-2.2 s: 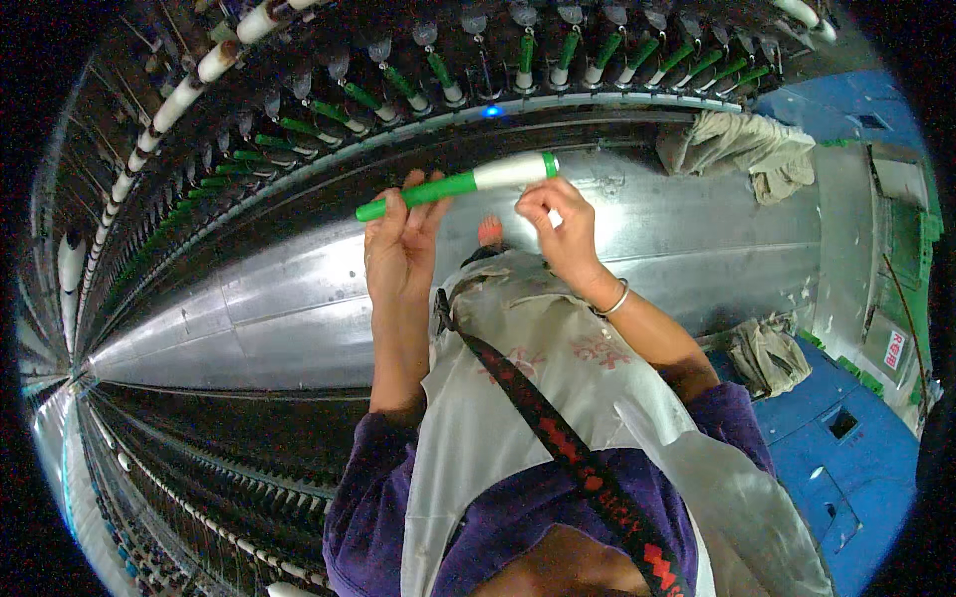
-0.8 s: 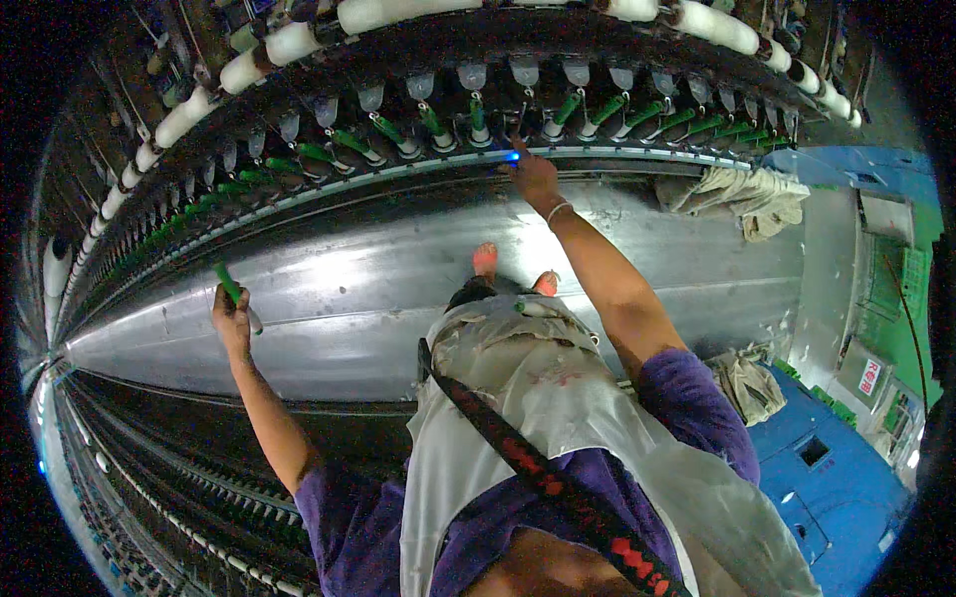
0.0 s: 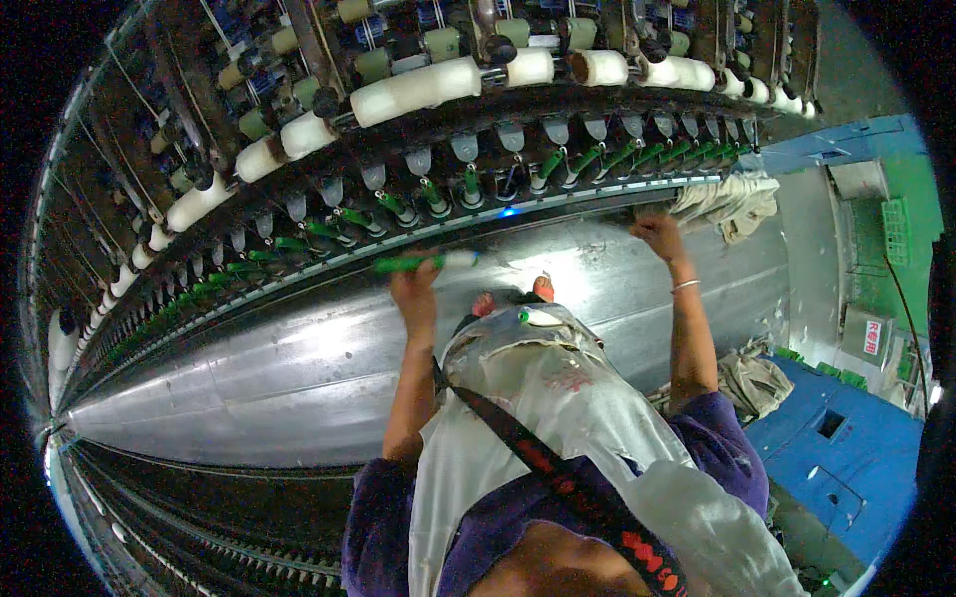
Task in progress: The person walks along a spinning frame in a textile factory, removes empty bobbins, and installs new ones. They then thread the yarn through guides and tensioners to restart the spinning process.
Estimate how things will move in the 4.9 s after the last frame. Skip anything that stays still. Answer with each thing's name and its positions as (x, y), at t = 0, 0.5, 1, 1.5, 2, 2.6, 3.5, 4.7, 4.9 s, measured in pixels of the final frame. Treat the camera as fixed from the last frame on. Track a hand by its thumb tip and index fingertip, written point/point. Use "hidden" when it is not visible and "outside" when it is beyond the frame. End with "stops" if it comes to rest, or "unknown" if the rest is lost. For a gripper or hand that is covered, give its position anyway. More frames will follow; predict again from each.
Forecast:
green bobbin with white yarn: (426, 261) (500, 151) (505, 158) (505, 162) hidden hidden hidden hidden hidden
left hand: (426, 267)/(417, 253) (513, 158)/(508, 146) (524, 170)/(496, 144) (526, 200)/(494, 167) (513, 251)/(510, 228) (551, 137)/(524, 98) (610, 318)/(604, 319) (803, 255)/(802, 255) (798, 216)/(797, 216)
right hand: (629, 224)/(627, 222) (624, 240)/(618, 241) (530, 100)/(513, 104) (565, 75)/(547, 75) (481, 175)/(482, 177) (525, 8)/(524, 1) (607, 413)/(607, 416) (726, 325)/(725, 329) (760, 323)/(759, 325)

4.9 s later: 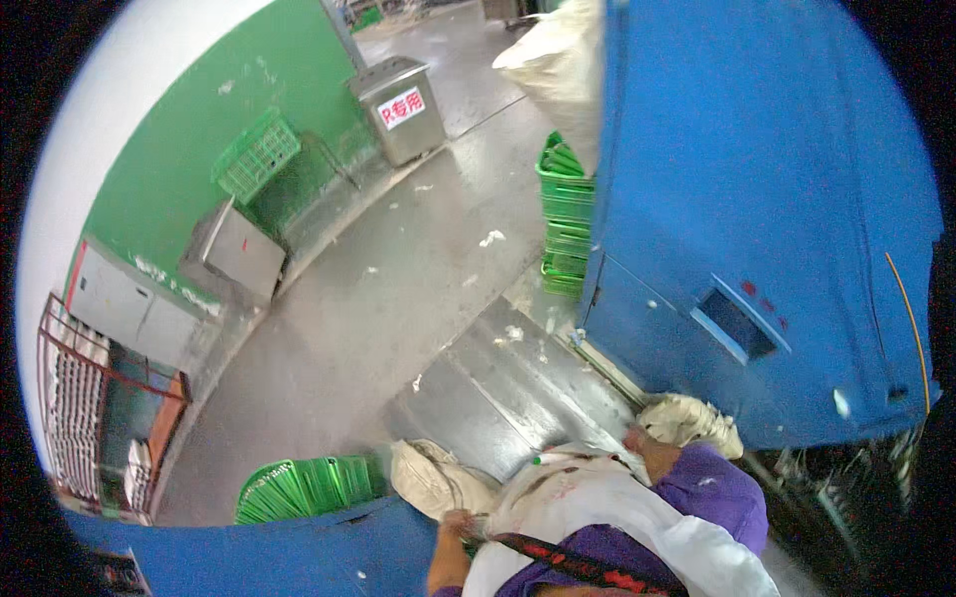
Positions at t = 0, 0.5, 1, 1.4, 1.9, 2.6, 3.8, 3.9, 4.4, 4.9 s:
left hand: (467, 509)/(467, 510) (400, 400)/(402, 400) (427, 205)/(428, 204) (458, 146)/(460, 146) (543, 101)/(547, 104) (624, 61)/(627, 67) (604, 68)/(604, 71) (594, 66)/(593, 69) (597, 51)/(598, 55) (606, 34)/(607, 37)
right hand: (627, 448)/(631, 447) (479, 274)/(482, 275) (531, 218)/(533, 223) (564, 182)/(565, 186) (567, 194)/(570, 200) (645, 132)/(643, 135) (695, 113)/(694, 114) (670, 95)/(670, 97) (670, 99)/(670, 100) (652, 41)/(652, 44)

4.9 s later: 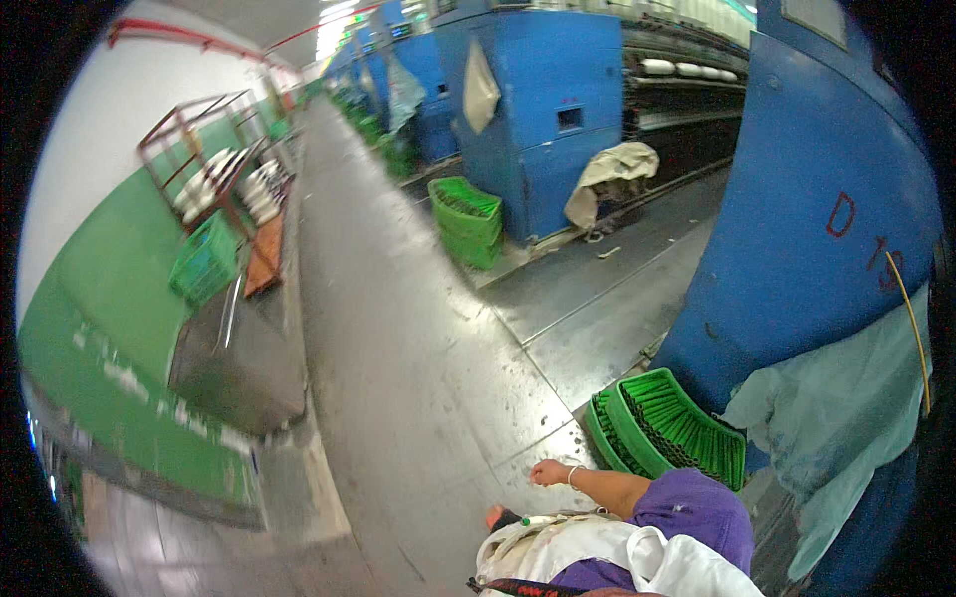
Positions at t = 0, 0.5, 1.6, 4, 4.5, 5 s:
left hand: (436, 567)/(441, 563) (383, 388)/(382, 385) (483, 356)/(483, 364) unknown
right hand: (530, 480)/(532, 484) (597, 447)/(599, 452) (458, 481)/(446, 480) unknown

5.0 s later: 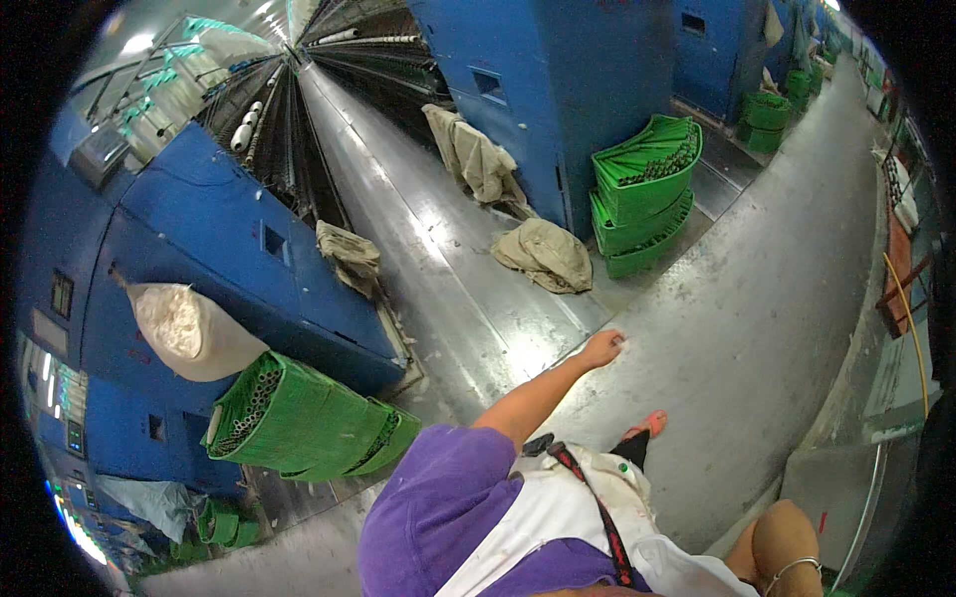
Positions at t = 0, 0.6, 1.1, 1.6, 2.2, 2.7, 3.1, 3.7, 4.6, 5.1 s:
green bobbin with white yarn: hidden hidden hidden hidden hidden hidden (531, 31) (531, 31) (537, 19) (548, 17)
left hand: (616, 353)/(618, 342) (565, 386)/(561, 389) (740, 169)/(738, 167) (708, 208)/(703, 208) (706, 124)/(704, 125) (659, 116)/(655, 118) (654, 120)/(652, 122) (559, 40)/(558, 43) (534, 19)/(534, 20) (552, 16)/(551, 16)
right hand: outside (904, 202)/(898, 188) (877, 119)/(871, 113) (845, 73)/(840, 71) (783, 24)/(779, 24) (712, 22)/(713, 27) (644, 39)/(650, 42) (599, 17)/(600, 18) (565, 20)/(565, 22) (550, 8)/(550, 7)

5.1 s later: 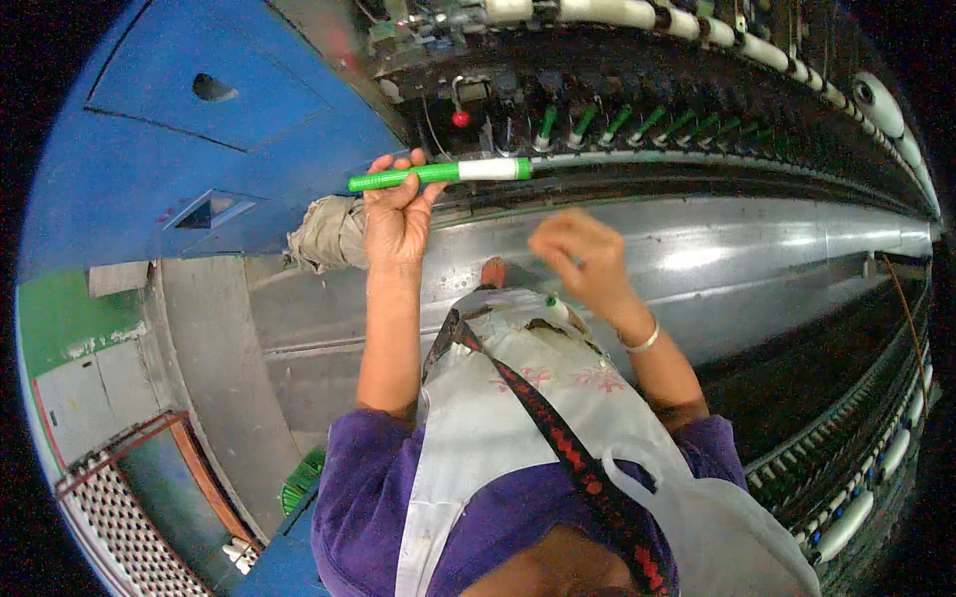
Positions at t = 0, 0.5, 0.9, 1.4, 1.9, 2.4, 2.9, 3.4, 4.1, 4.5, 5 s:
green bobbin with white yarn: (441, 175) (507, 181) (503, 183) (482, 191) (515, 241) (486, 260) (511, 224) (315, 269) (340, 256) (430, 250) (459, 264)
left hand: (411, 176)/(388, 159) (482, 167)/(471, 159) (449, 173)/(460, 176) (461, 188)/(454, 181) (524, 216)/(528, 216) (482, 273)/(476, 268) (506, 235)/(502, 212) (313, 255)/(308, 250) (330, 245)/(331, 244) (421, 238)/(427, 230) (458, 257)/(461, 243)
right hand: (539, 252)/(538, 248) (539, 205)/(551, 181) (544, 196)/(543, 194) (535, 210)/(533, 209) (565, 166)/(564, 168) (761, 175)/(753, 170) (658, 157)/(649, 157) (543, 225)/(544, 224) (499, 237)/(504, 216) (503, 264)/(487, 205) (489, 262)/(486, 256)

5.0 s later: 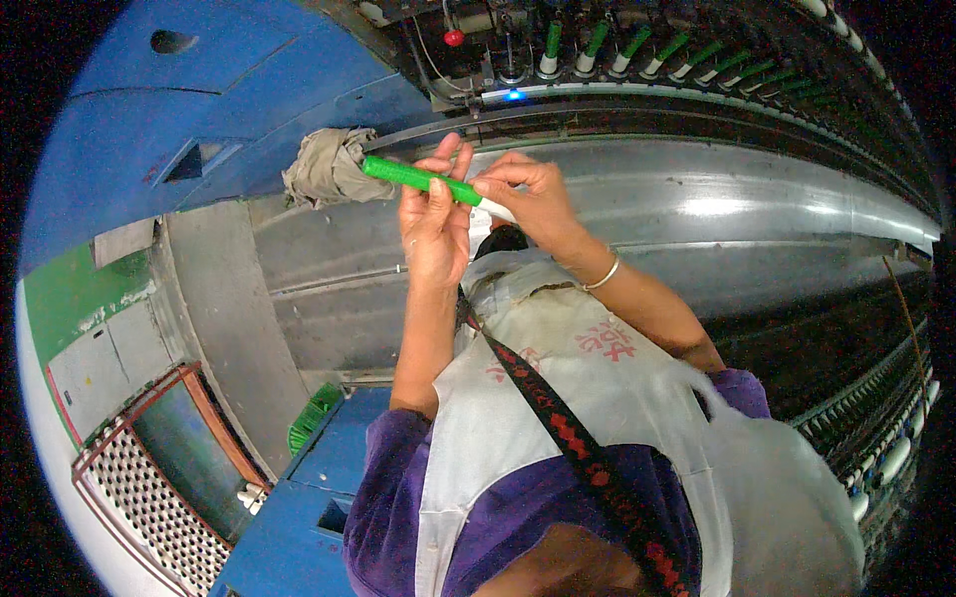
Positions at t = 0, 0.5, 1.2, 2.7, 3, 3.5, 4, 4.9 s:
green bobbin with white yarn: (444, 188) (436, 195) (472, 184) (522, 198) (516, 222) (467, 172) (471, 175) (270, 226)
left hand: (437, 180)/(443, 164) (388, 198)/(400, 185) (439, 188)/(443, 177) (521, 223)/(522, 215) (508, 243)/(502, 238) (467, 193)/(473, 192) (484, 184)/(471, 192) (279, 233)/(275, 228)
right hand: (479, 186)/(476, 180) (558, 154)/(555, 166) (512, 192)/(504, 192) (541, 241)/(532, 228) (782, 138)/(776, 126) (527, 269)/(517, 242) (574, 216)/(567, 205) (517, 118)/(527, 74)

